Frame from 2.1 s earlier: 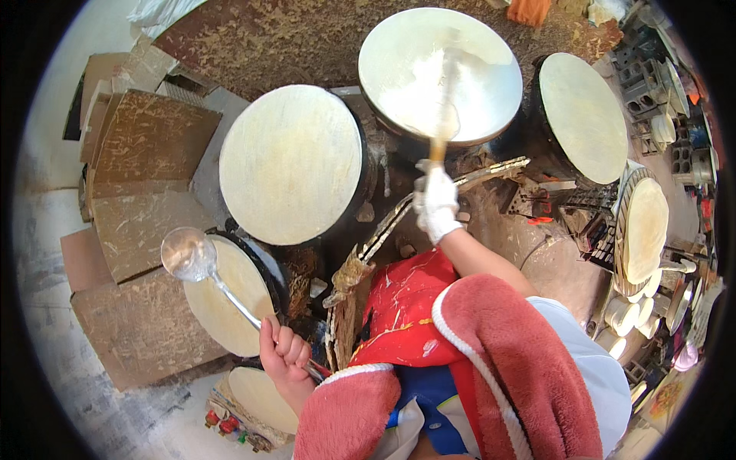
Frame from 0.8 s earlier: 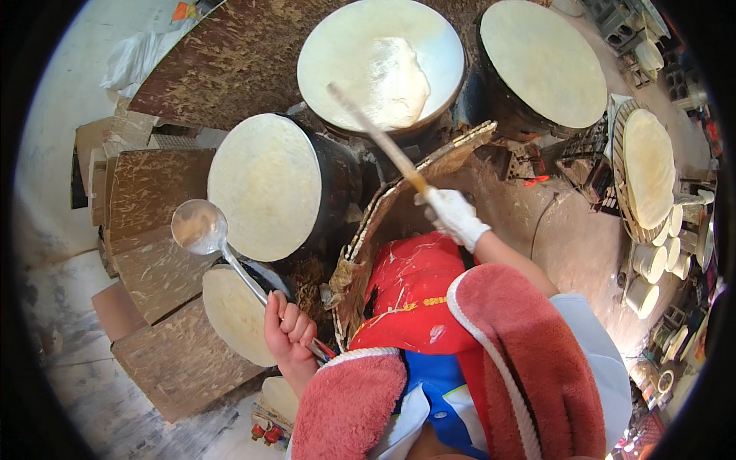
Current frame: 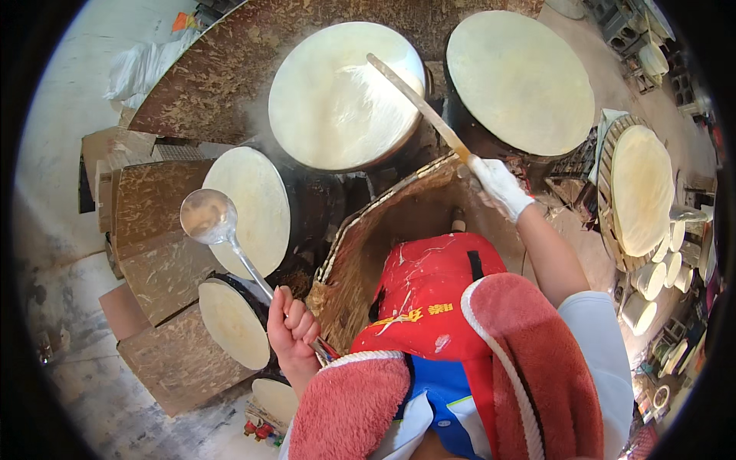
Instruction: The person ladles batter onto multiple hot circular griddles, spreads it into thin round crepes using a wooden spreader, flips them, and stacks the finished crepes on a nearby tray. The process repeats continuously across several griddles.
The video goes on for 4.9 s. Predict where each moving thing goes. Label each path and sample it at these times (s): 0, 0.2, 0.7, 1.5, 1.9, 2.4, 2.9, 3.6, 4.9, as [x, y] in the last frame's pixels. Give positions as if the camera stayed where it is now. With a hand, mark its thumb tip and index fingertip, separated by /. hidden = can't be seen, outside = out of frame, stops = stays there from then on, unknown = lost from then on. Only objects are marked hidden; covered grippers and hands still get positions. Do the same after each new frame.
metal ladle: [245, 261] [254, 253] [247, 226] [310, 145] [304, 127] [300, 123] [272, 186] [253, 352] [254, 332]
long wooden spreader: [425, 110] [426, 126] [401, 85] [371, 92] [365, 98] [359, 90] [384, 80] [254, 180] [210, 212]
left hand: [273, 290]/[279, 311] [285, 284]/[294, 306] [278, 259]/[284, 280] [316, 161]/[311, 178] [314, 132]/[314, 142] [305, 130]/[302, 140] [284, 206]/[288, 217] [271, 369]/[279, 379] [268, 347]/[273, 355]
right hand: [472, 169]/[468, 189] [478, 167]/[479, 185] [452, 137]/[449, 152] [413, 140]/[418, 148] [409, 145]/[416, 151] [410, 129]/[416, 147] [438, 119]/[440, 114] [288, 205]/[302, 213] [240, 178]/[244, 172]

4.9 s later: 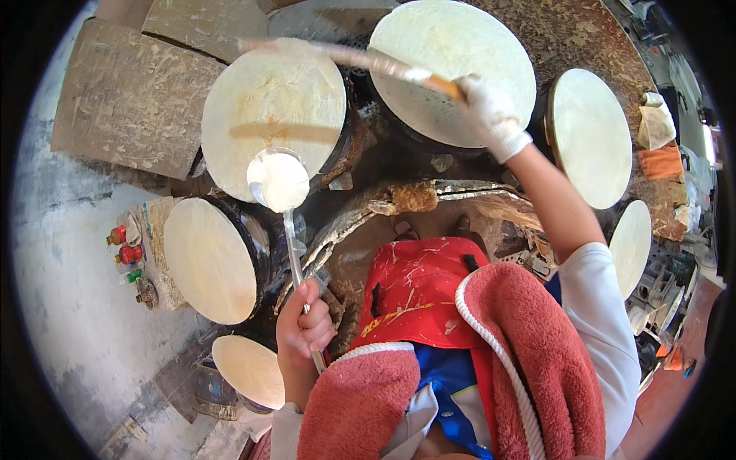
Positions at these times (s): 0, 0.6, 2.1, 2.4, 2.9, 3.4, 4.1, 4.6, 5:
metal ladle: [292, 247] [385, 237] [580, 329] [502, 364] [337, 434] [343, 420] outside outside [333, 456]
long wooden spreader: [368, 62] [691, 148] [574, 390] [600, 310] [321, 409] [347, 422] outside [305, 409] [400, 355]
pale round crepe: [451, 69] [613, 97] [590, 369] [555, 439] stops
left hand: [299, 282]/[304, 300] [384, 327]/[377, 346] [554, 360]/[553, 377] [480, 388]/[480, 405] [350, 431]/[359, 437] [346, 417]/[352, 424] outside outside [338, 459]/outside
right hand: [454, 94]/[457, 94] [664, 135]/[657, 141] [555, 383]/[544, 381] [567, 356]/[555, 359] [363, 406]/[360, 398] [369, 422]/[372, 416] outside [355, 413]/[346, 415] [451, 394]/[451, 377]

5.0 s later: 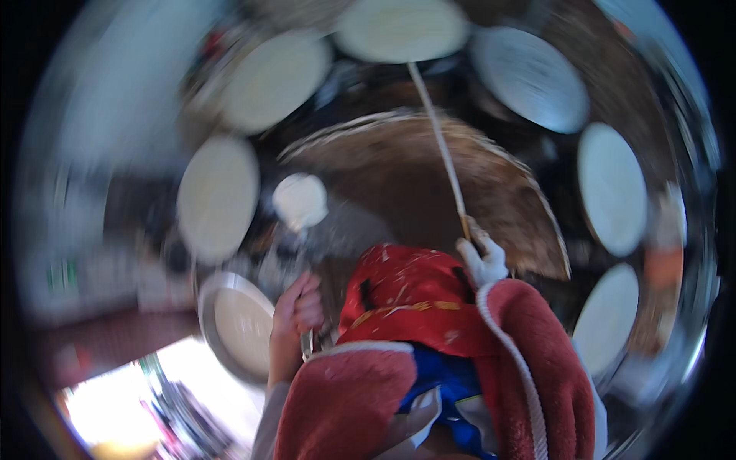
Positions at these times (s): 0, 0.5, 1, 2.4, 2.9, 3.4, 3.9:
metal ladle: [304, 253] [531, 86] [521, 98] outside [414, 2] [397, 15] [382, 46]
long wooden spreader: [443, 149] [584, 192] [550, 139] [542, 87] [536, 78] [523, 69] [512, 69]
left hand: [302, 269]/[298, 288] [516, 106]/[505, 109] [510, 110]/[499, 109] [436, 14]/[428, 19] [410, 28]/[411, 38] [400, 45]/[406, 55] [394, 79]/[401, 94]
right hand: [463, 240]/[468, 219] [543, 246]/[550, 241] [519, 172]/[520, 175] [537, 126]/[541, 130] [550, 119]/[551, 115] [549, 111]/[547, 106] [550, 104]/[545, 96]

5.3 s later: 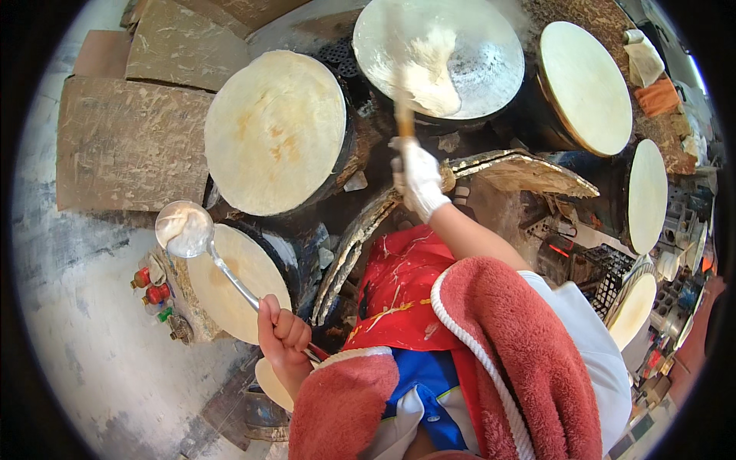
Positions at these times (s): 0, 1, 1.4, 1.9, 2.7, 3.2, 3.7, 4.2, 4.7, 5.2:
metal ladle: [227, 273] [278, 222] [309, 194] [337, 161] [381, 114] [441, 63] [453, 68] [421, 76] [347, 206] [224, 347]
long wooden spreader: [401, 80] [492, 75] [493, 97] [515, 93] [521, 74] [494, 57] [465, 68] [454, 74] [460, 62] [358, 71]
right hand: [411, 140]/[400, 150] [494, 134]/[481, 149] [522, 155]/[508, 170] [550, 149]/[538, 168] [538, 136]/[527, 141] [518, 115]/[512, 123] [493, 124]/[484, 144] [511, 125]/[507, 104] [524, 117]/[516, 91] [420, 137]/[415, 123]

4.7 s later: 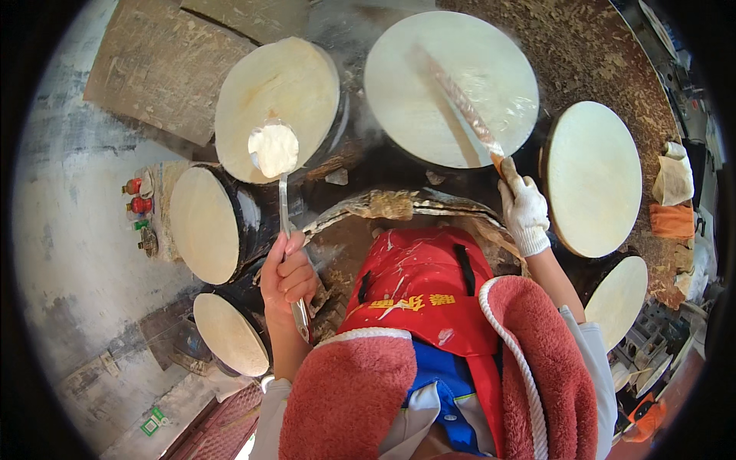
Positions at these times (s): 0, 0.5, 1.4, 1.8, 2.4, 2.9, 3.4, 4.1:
metal ladle: [284, 213] [168, 276] [169, 290] [333, 283] [488, 343] [461, 349] [297, 377] [334, 397]
long wooden spreader: [466, 112] [357, 90] outside [664, 290] [531, 449] [495, 405] [412, 301] [331, 394]
round crepe with browned center: [277, 106] [277, 106] [346, 36] [601, 193] [552, 393] [550, 390] hidden hidden
left hand: [279, 231]/[282, 251] [191, 309]/[202, 322] [192, 330]/[203, 341] [307, 310]/[303, 330] [455, 359]/[442, 375] [433, 363]/[425, 380] [312, 385]/[324, 395] [336, 394]/[340, 402]
right hand: [506, 189]/[509, 161] [387, 171]/[389, 156] [405, 21]/[419, 24] [644, 283]/[639, 282] [524, 428]/[522, 426] [516, 417]/[508, 414] [443, 344]/[443, 330] [343, 394]/[345, 386]

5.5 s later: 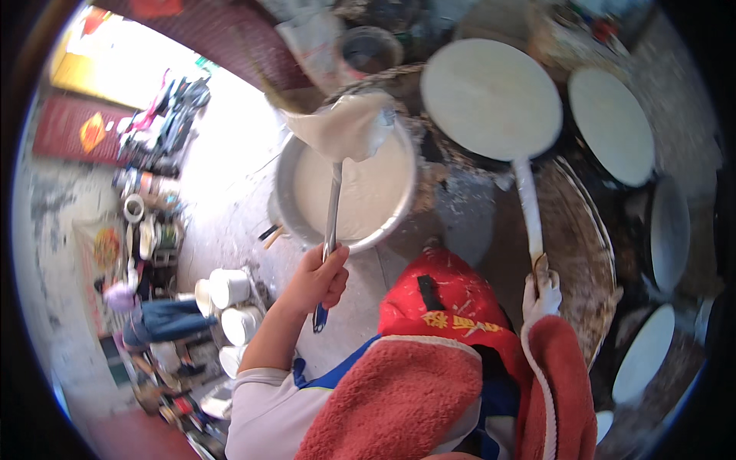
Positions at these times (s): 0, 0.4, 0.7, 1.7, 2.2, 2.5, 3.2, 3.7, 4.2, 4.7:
metal ladle: [335, 201] [526, 248] [668, 261] [710, 179] [705, 169] [694, 129] [675, 129] [671, 142] [661, 155] [658, 140]
long wooden spreader: [531, 221] [602, 279] [627, 340] [689, 252] [688, 242] [682, 256] [685, 229] [683, 225] [675, 224] [664, 236]
left hand: [345, 244]/[339, 264] [512, 253]/[499, 263] [659, 261]/[655, 261] [698, 196]/[694, 196] [697, 179]/[695, 179] [687, 153]/[684, 160] [669, 146]/[672, 161] [665, 158]/[670, 178] [654, 182]/[661, 207] [652, 165]/[655, 182]
right hand: [529, 281]/[537, 262] [543, 340]/[564, 332] [584, 358]/[591, 357] [674, 259]/[667, 259] [672, 255]/[666, 256] [666, 268]/[660, 270] [677, 270]/[675, 267] [679, 269]/[678, 261] [677, 274]/[675, 266] [661, 296]/[661, 286]

